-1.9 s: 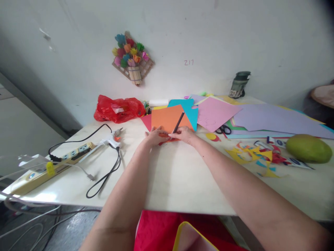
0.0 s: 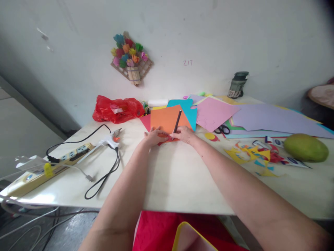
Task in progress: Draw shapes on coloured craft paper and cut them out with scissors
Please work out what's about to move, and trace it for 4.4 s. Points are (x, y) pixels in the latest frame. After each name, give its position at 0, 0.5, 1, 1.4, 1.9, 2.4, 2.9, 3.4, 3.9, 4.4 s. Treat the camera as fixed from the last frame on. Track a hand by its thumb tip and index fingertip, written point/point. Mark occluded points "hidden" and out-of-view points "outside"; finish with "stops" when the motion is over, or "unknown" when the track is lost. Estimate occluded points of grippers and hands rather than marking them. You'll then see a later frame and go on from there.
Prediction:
right hand: (170, 136)/(171, 136) (170, 133)/(170, 134) (166, 134)/(168, 134) (165, 135)/(167, 134) (165, 135)/(167, 134) (165, 135)/(167, 134) (166, 135)/(168, 136) (167, 135)/(169, 136) (167, 132)/(168, 133) (165, 130)/(167, 133)

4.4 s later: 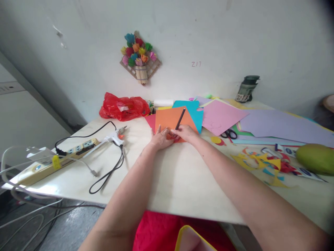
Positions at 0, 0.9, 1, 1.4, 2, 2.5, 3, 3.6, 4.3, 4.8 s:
dark pencil: (180, 121) (178, 123) (178, 123) (177, 124) (177, 123) (177, 123) (177, 122) (179, 122) (190, 120) (190, 121)
left hand: (176, 140)/(172, 133) (175, 138)/(166, 131) (175, 138)/(164, 131) (174, 138)/(163, 131) (174, 139)/(163, 132) (175, 139)/(163, 132) (175, 139)/(162, 132) (174, 140)/(162, 132) (175, 136)/(166, 136) (172, 135)/(166, 136)
right hand: (170, 131)/(171, 133) (169, 133)/(171, 135) (169, 134)/(170, 135) (169, 134)/(170, 135) (168, 135)/(170, 135) (168, 135)/(170, 135) (169, 133)/(171, 135) (170, 131)/(172, 134) (178, 124)/(177, 127) (177, 124)/(177, 127)

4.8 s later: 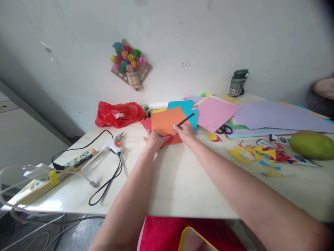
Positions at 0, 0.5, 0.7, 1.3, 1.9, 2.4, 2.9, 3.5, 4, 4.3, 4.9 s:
dark pencil: (185, 121) (184, 121) (185, 120) (180, 122) (172, 127) (172, 126) (172, 130) stops
small red paper template: (169, 139) (164, 141) (162, 142) (162, 143) (163, 143) (164, 143) (162, 145) stops
right hand: (173, 125)/(173, 128) (173, 125)/(173, 129) (173, 126)/(173, 129) (168, 127)/(168, 128) (163, 135)/(163, 136) (161, 137)/(162, 139) (162, 142)/(162, 142) stops

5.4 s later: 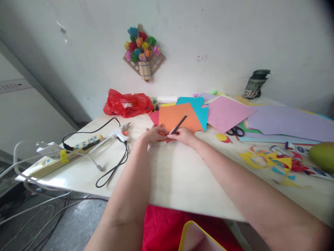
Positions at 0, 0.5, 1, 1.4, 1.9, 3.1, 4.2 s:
right hand: (168, 136)/(169, 136) (169, 135)/(169, 136) (169, 136)/(170, 136) (168, 136)/(169, 136) (169, 135)/(170, 135) (173, 133)/(173, 133) (172, 130)/(173, 130)

